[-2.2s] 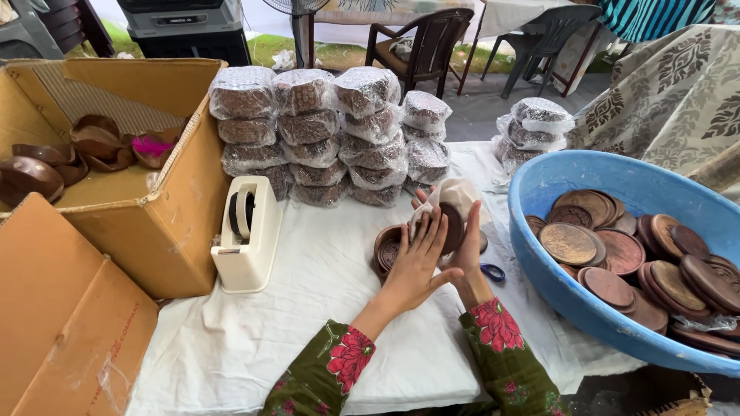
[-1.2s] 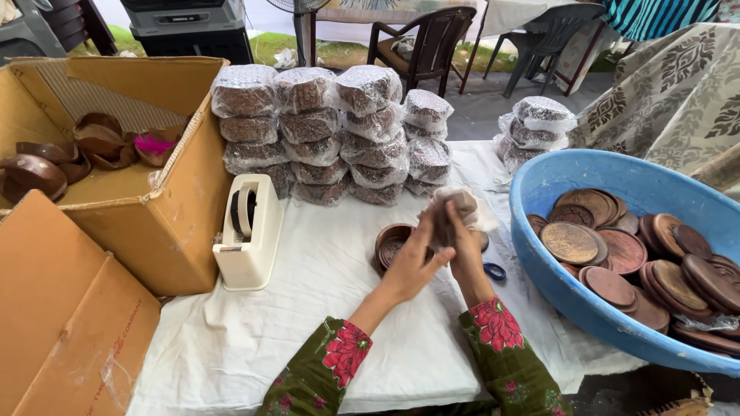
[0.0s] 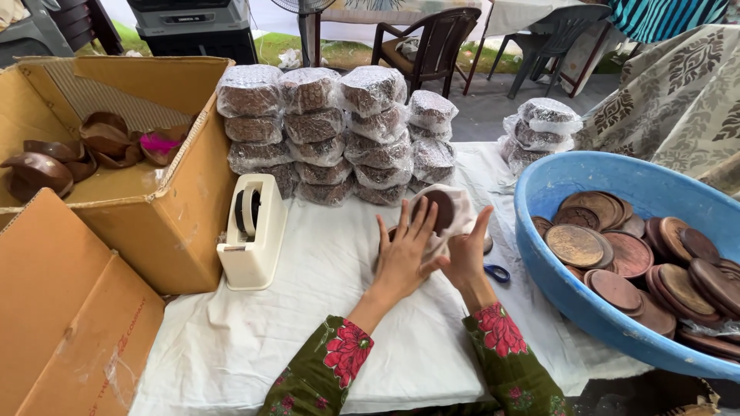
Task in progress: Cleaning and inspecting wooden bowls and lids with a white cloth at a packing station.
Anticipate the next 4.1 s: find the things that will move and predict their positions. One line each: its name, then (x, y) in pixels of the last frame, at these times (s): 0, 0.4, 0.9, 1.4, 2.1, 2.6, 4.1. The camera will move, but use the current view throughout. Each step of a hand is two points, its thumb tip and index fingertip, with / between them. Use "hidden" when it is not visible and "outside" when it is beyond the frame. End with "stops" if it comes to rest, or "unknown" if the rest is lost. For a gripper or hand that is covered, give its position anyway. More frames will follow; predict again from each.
white cloth: (459, 215) (435, 230) (439, 233) (446, 232) (451, 228) (449, 212) (448, 229)
dark brown wooden coaster: (434, 213) (416, 202) (426, 208) (433, 213) (418, 216) (432, 226) (418, 215)
left hand: (451, 261)/(432, 204) (433, 245)/(411, 193) (438, 251)/(422, 197) (451, 267)/(436, 205) (417, 217)/(402, 198) (445, 255)/(430, 203) (411, 218)/(399, 193)
right hand: (488, 220)/(449, 223) (474, 210)/(412, 208) (480, 210)/(424, 203) (482, 206)/(432, 197) (438, 213)/(436, 205) (454, 209)/(434, 205) (432, 216)/(424, 223)

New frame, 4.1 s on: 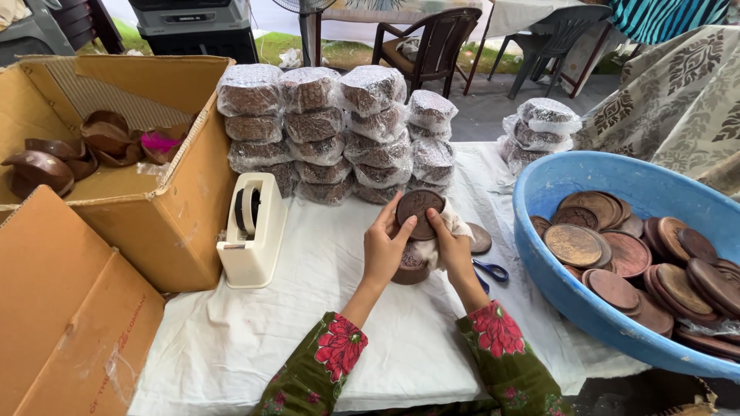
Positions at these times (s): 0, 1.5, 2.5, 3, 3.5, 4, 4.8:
white cloth: (449, 229) (446, 220) (450, 218) (465, 217) (479, 215) (490, 212) (497, 201)
dark brown wooden coaster: (420, 215) (431, 220) (419, 219) (407, 224) (406, 249) stops
light brown wooden coaster: (478, 239) (478, 239) (478, 239) (478, 239) (478, 239) (478, 239) (424, 216)
left hand: (413, 218)/(400, 192) (426, 228)/(425, 201) (434, 248)/(418, 195) (425, 246)/(400, 194) (410, 226)/(404, 219) (420, 230)/(415, 225) (478, 235)/(473, 218)
right hand: (433, 216)/(425, 222) (457, 207)/(444, 204) (427, 220)/(430, 206) (478, 200)/(471, 196) (500, 199)/(496, 194) (496, 203)/(501, 195) (500, 199)/(499, 188)

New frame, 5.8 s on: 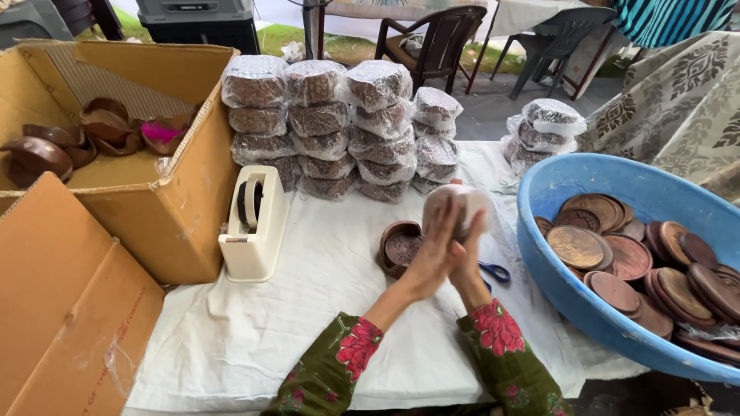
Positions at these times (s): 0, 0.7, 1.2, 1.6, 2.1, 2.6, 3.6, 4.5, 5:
white cloth: (465, 208) (444, 209) (459, 217) (456, 206) (445, 234) (456, 206) (447, 207) (428, 222) (450, 217)
light brown wooden coaster: (446, 215) (432, 211) (434, 215) (450, 222) (431, 214) (445, 225) (425, 213) (406, 248) (406, 248)
left hand: (444, 236)/(439, 195) (454, 248)/(429, 189) (439, 217)/(429, 191) (453, 239)/(450, 201) (450, 225)/(402, 178) (471, 268)/(445, 213) (462, 254)/(440, 197) unknown
right hand: (479, 217)/(461, 185) (443, 213)/(430, 200) (449, 211)/(447, 199) (476, 207)/(441, 197) (457, 209)/(437, 207) (482, 206)/(445, 193) (452, 213)/(435, 204) (429, 229)/(425, 225) (471, 204)/(457, 227)

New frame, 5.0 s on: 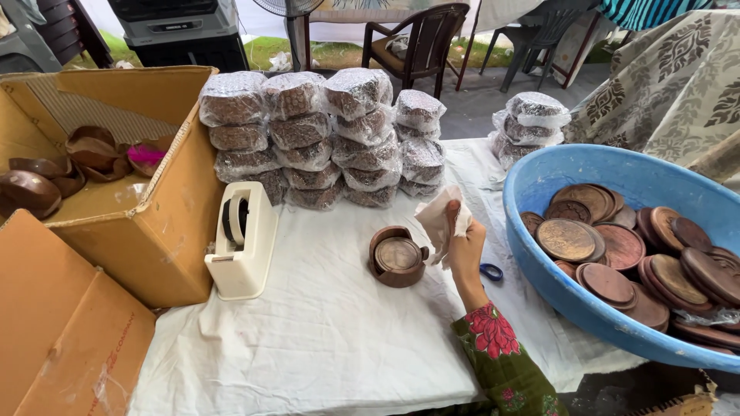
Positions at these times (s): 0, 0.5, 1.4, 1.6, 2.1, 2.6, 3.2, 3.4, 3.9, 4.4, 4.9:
white cloth: (439, 220) (438, 222) (573, 253) stops
right hand: (457, 206)/(446, 230) (454, 206)/(443, 231) (396, 263)/(413, 227) (408, 243)/(408, 226) (412, 234)/(410, 228) (417, 232)/(412, 223) (429, 224)/(430, 220) (428, 224)/(426, 223) (415, 235)/(411, 231) (415, 234)/(411, 229) (400, 242)/(398, 237)

